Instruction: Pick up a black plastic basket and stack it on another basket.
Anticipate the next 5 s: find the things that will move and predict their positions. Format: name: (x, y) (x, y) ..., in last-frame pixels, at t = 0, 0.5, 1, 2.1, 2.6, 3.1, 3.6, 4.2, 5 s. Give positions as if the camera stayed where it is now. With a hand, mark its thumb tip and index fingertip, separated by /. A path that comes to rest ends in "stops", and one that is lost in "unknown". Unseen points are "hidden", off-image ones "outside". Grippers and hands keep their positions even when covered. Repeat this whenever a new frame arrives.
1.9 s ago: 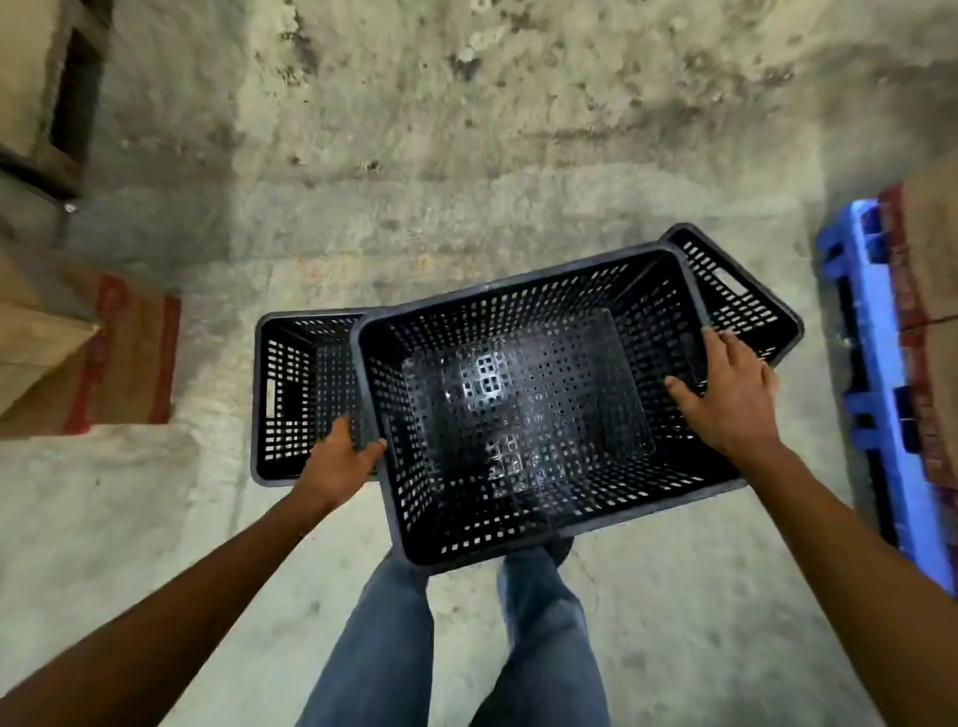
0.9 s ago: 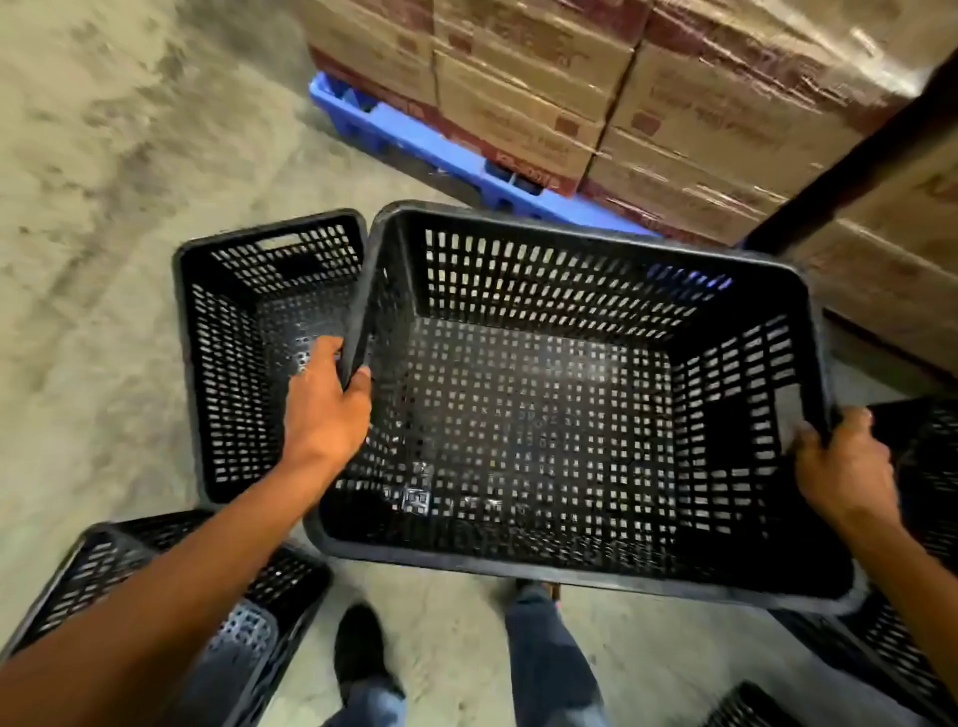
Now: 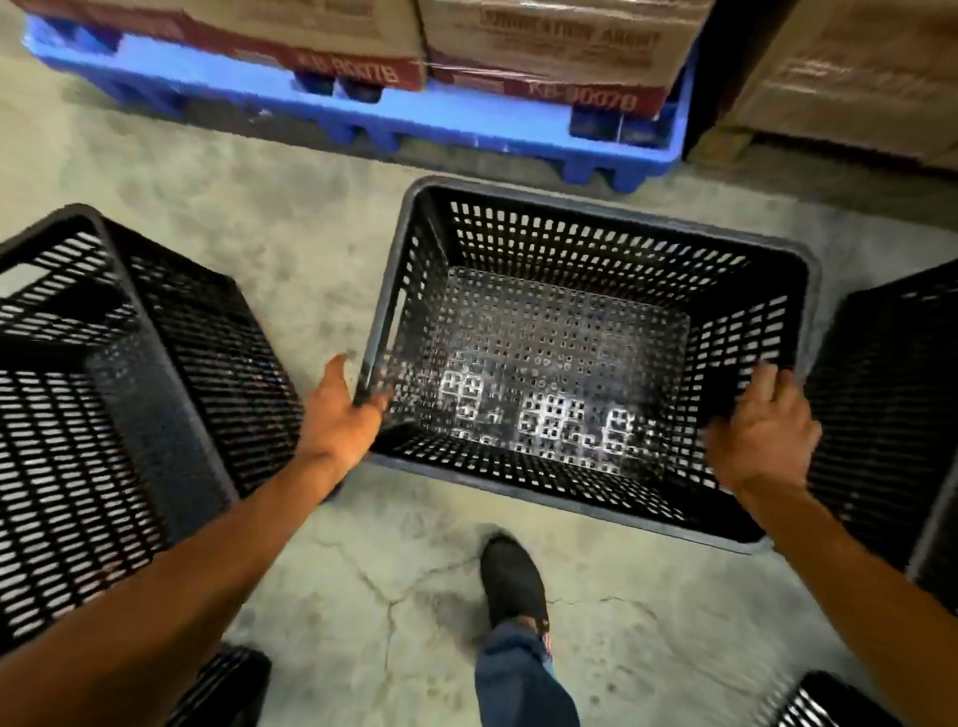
black perforated plastic basket: (576, 364) (554, 486) stops
black perforated plastic basket: (225, 690) (225, 690) outside outside (525, 286) (603, 265) (613, 293) (618, 303) (625, 325)
left hand: (382, 390)/(347, 354) outside outside outside outside (198, 365)/(176, 344) (186, 529)/(157, 452) (179, 445)/(179, 389) (202, 484)/(186, 445)
right hand: (716, 427)/(765, 374) outside/(45, 674) outside unknown

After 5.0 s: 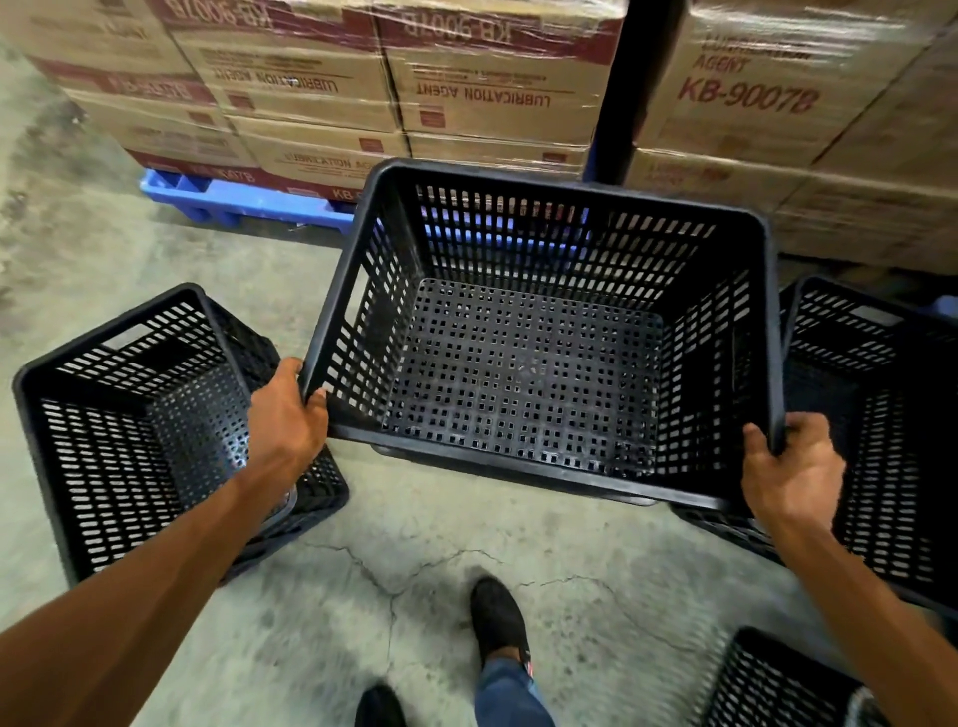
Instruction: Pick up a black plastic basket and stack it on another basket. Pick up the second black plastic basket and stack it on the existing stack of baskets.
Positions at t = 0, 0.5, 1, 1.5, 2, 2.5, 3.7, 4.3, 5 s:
black perforated plastic basket: (546, 342) (567, 312) (571, 295) (551, 487) stops
black perforated plastic basket: (786, 687) (786, 687) (786, 687) (786, 687) (786, 687) outside outside hidden (542, 197)
left hand: (322, 385)/(311, 372) (347, 338)/(308, 326) (397, 272)/(360, 213) (401, 397)/(376, 343) outside outside outside unknown
right hand: (756, 423)/(783, 426) (752, 380)/(805, 358) (726, 287)/(786, 257) (732, 410)/(776, 384) outside outside unknown

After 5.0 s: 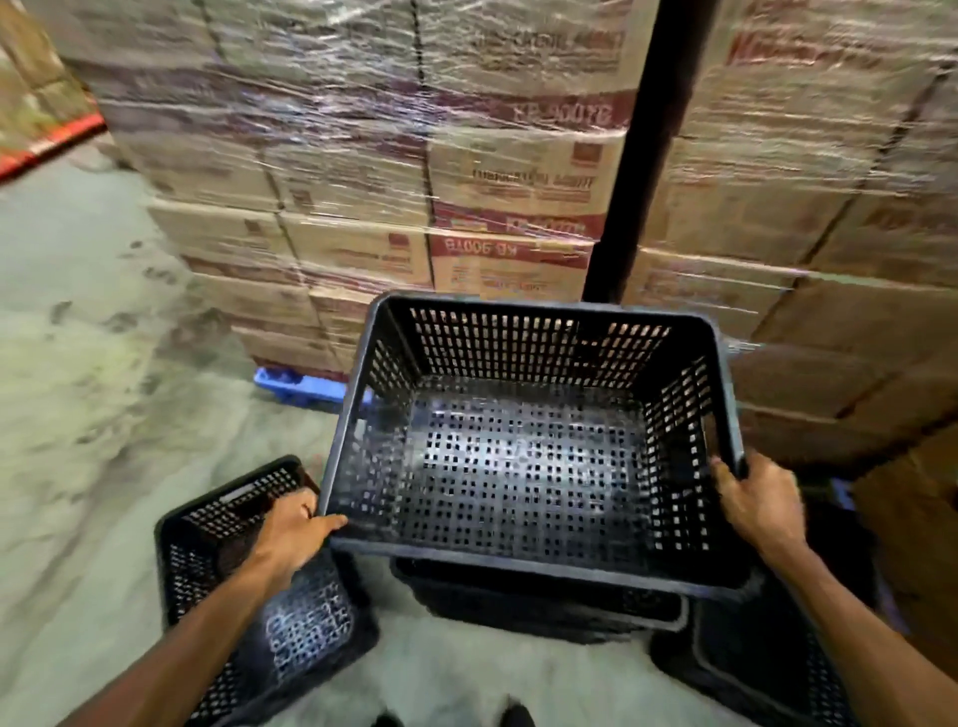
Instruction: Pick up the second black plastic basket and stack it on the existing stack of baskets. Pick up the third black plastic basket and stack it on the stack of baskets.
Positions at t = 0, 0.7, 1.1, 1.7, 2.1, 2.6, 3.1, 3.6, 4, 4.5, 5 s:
black perforated plastic basket: (531, 450) (543, 467) (547, 465) (556, 485) stops
black perforated plastic basket: (262, 592) (262, 592) (262, 592) (262, 592) (262, 592) (262, 592) (262, 592) (262, 592) (212, 611) (233, 643) (121, 706)
left hand: (348, 517)/(327, 522) (372, 504)/(368, 508) (369, 507)/(366, 515) (421, 374)/(388, 330) (427, 396)/(402, 348) (391, 471)/(370, 438) (73, 692)/(75, 660) (137, 714)/(156, 680) (180, 705)/(174, 710) outside outside
right hand: (717, 460)/(737, 476) (744, 512)/(756, 515) (752, 510)/(762, 507) (741, 395)/(778, 365) (703, 430)/(738, 401) (678, 476)/(704, 460) (248, 556)/(252, 551) (255, 680)/(273, 708) (274, 694)/(314, 677) (314, 617)/(317, 571) (260, 614)/(285, 612)

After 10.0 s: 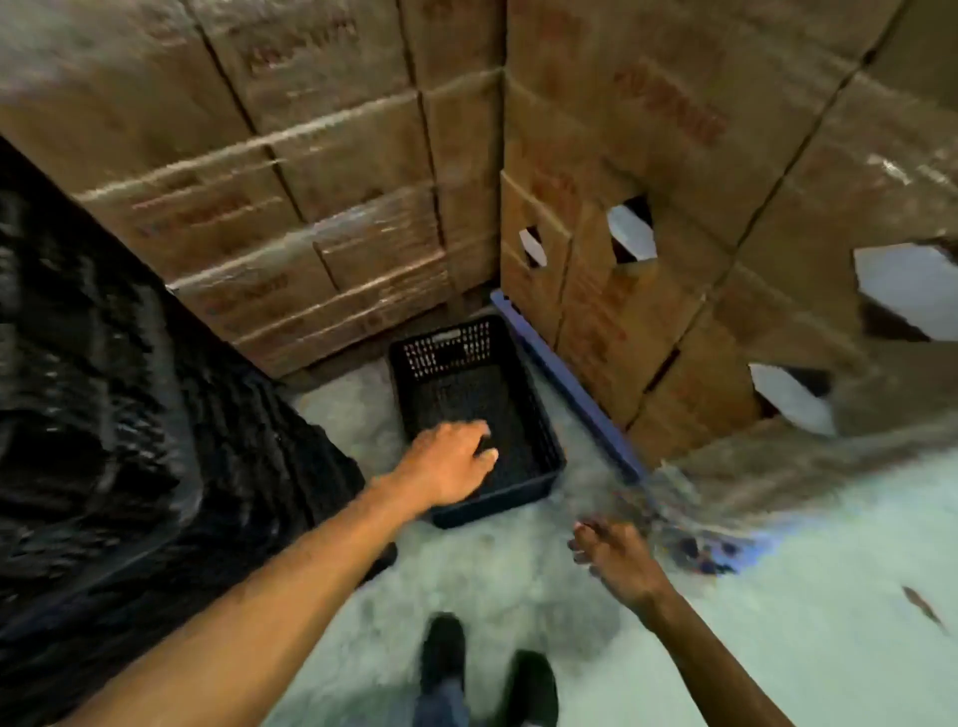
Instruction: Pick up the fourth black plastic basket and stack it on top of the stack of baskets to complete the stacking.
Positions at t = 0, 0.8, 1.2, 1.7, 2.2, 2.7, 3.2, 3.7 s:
black perforated plastic basket: (472, 412) (478, 430) (541, 520) (596, 629) outside hidden hidden hidden
left hand: (497, 452)/(486, 433) (447, 504)/(446, 497) (466, 545)/(458, 545) (486, 544)/(477, 533) outside unknown
right hand: (574, 542)/(573, 556) (495, 496)/(491, 506) (614, 629)/(615, 650) outside outside unknown

